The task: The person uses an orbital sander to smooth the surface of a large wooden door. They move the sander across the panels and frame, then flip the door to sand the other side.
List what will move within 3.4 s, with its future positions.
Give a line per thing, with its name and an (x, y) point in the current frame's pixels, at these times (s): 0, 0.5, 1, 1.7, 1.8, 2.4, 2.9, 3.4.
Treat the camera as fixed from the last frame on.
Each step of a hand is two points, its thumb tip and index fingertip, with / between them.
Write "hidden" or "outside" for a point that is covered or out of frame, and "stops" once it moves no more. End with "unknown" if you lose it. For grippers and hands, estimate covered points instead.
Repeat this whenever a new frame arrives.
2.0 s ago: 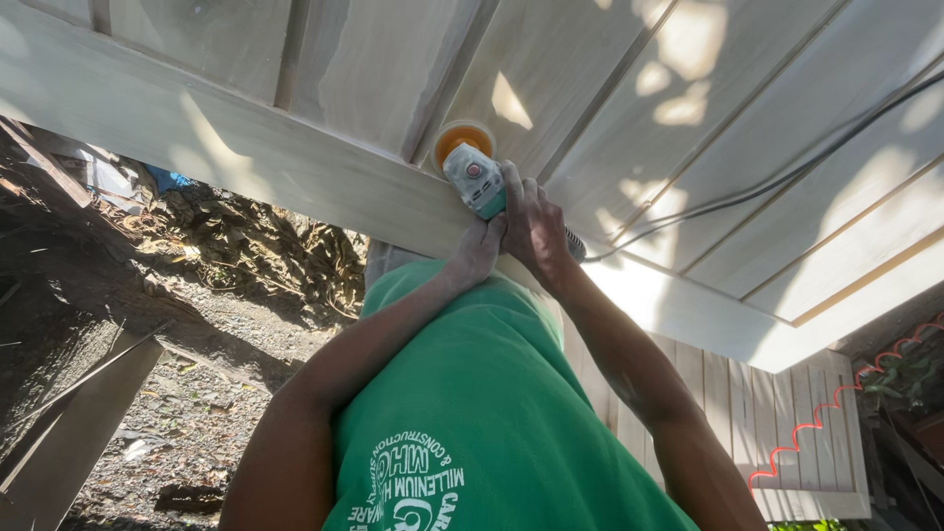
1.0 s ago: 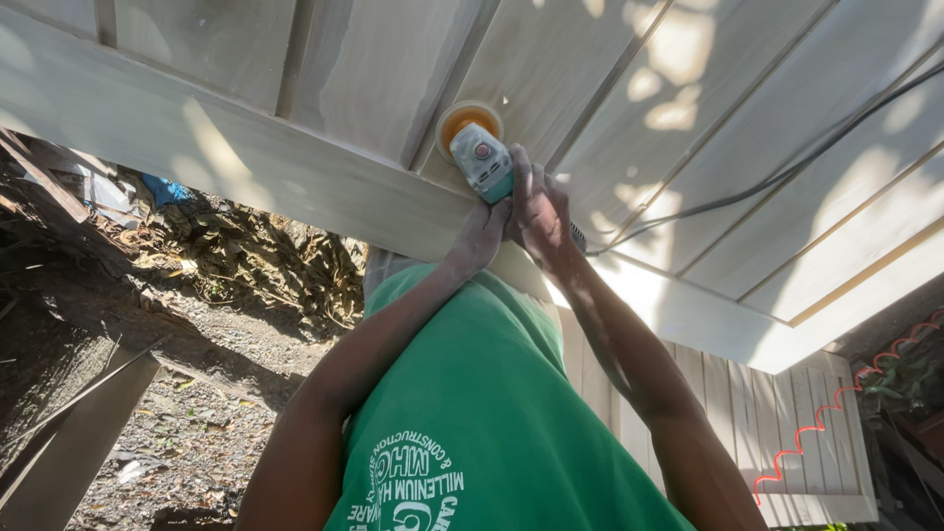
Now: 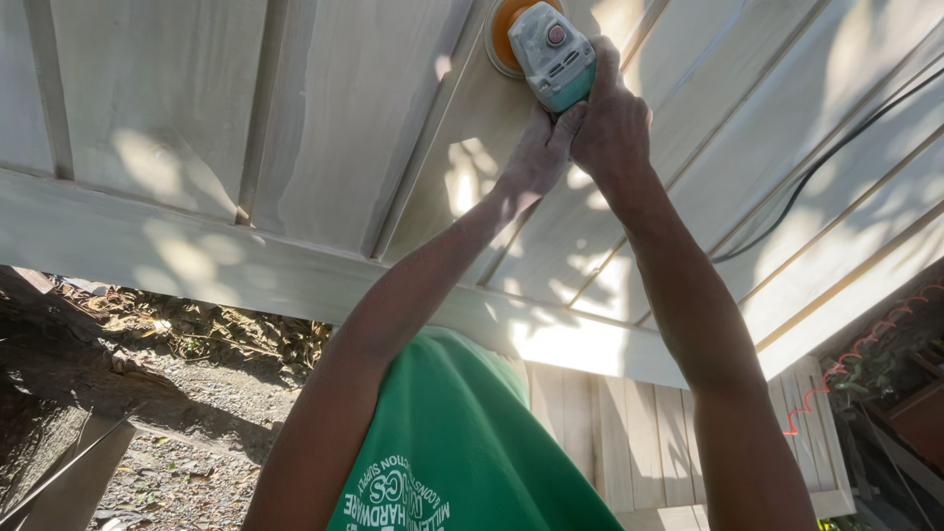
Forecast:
teal and grey corded sander with orange disc: (562, 77) (681, 22) (666, 58) (447, 218) (435, 245) (508, 243) (469, 286) (559, 155)
left hand: (582, 102)/(573, 88) outside outside (463, 242)/(459, 221) (452, 268)/(450, 243) (518, 264)/(518, 256) (479, 305)/(481, 303) (572, 185)/(565, 157)

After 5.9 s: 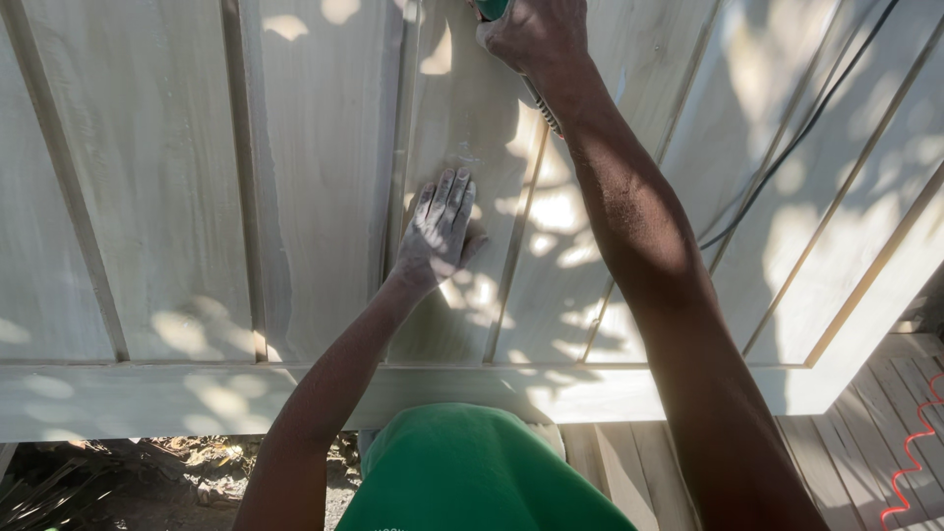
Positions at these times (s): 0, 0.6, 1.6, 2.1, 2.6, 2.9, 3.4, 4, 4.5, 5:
teal and grey corded sander with orange disc: hidden (497, 198) (465, 352) (442, 334) (384, 375) (345, 374) (294, 374) (319, 370) (303, 285) (303, 158)
left hand: (486, 241)/(468, 186) (436, 347)/(423, 305) (470, 366)/(481, 357) (454, 349)/(465, 333) (396, 388)/(411, 370) (356, 385)/(373, 363) (308, 387)/(331, 358) (335, 380)/(357, 360) (315, 300)/(342, 278) (315, 169)/(346, 151)

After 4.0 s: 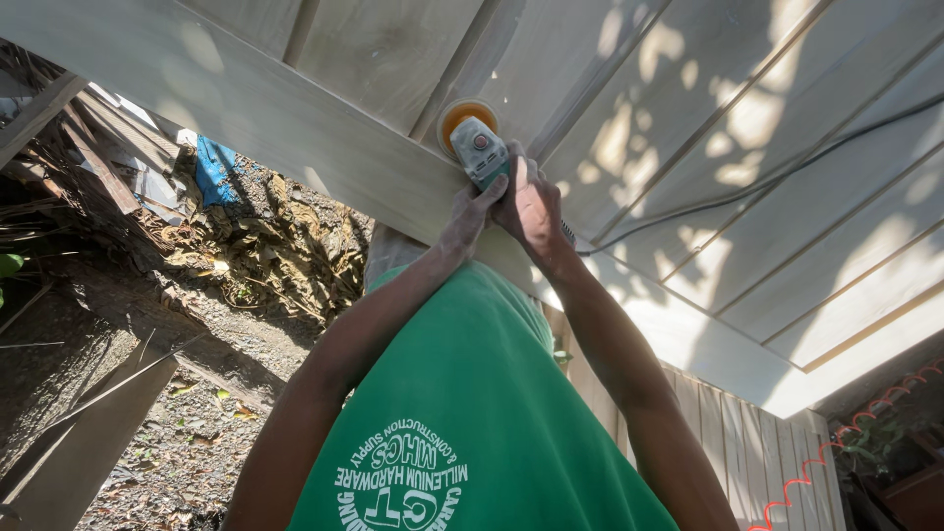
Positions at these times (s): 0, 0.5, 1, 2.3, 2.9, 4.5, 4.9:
teal and grey corded sander with orange disc: (488, 165) (537, 62) outside outside outside outside (658, 13)
left hand: (503, 180)/(508, 180) (553, 79)/(555, 83) outside outside outside outside (675, 29)/(665, 25)
right hand: (497, 186)/(515, 143) (528, 93)/(568, 33) outside unknown

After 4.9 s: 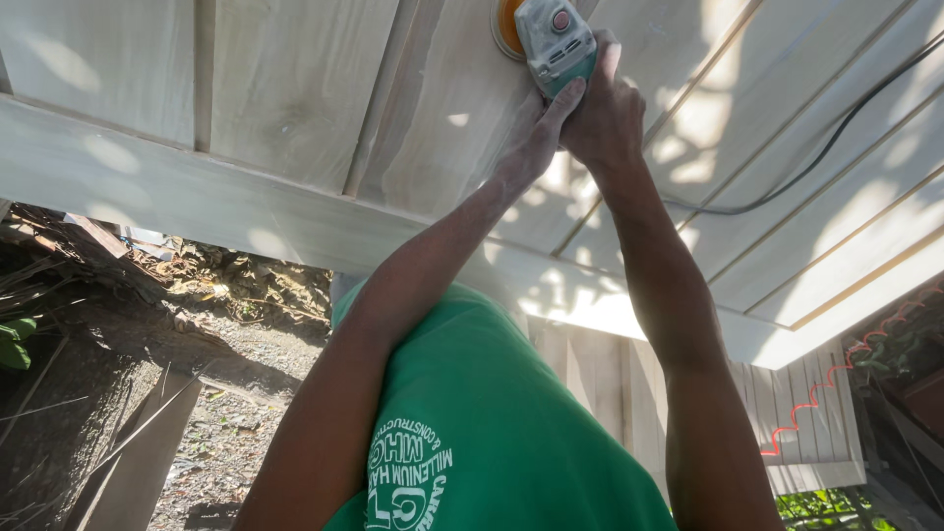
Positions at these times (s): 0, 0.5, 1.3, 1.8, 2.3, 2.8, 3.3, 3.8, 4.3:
teal and grey corded sander with orange disc: (563, 62) (477, 212) (466, 240) (465, 242) (458, 186) (450, 189) outside outside (625, 55)
left hand: (580, 84)/(579, 63) (488, 232)/(489, 209) (481, 262)/(488, 249) (479, 265)/(486, 254) (473, 207)/(485, 198) (472, 205)/(485, 194) (591, 1)/(592, 1) outside outside
right hand: (545, 96)/(597, 42) (481, 235)/(503, 188) (473, 258)/(494, 217) (473, 263)/(492, 222) (462, 209)/(481, 167) (466, 211)/(476, 160) (570, 1)/outside unknown

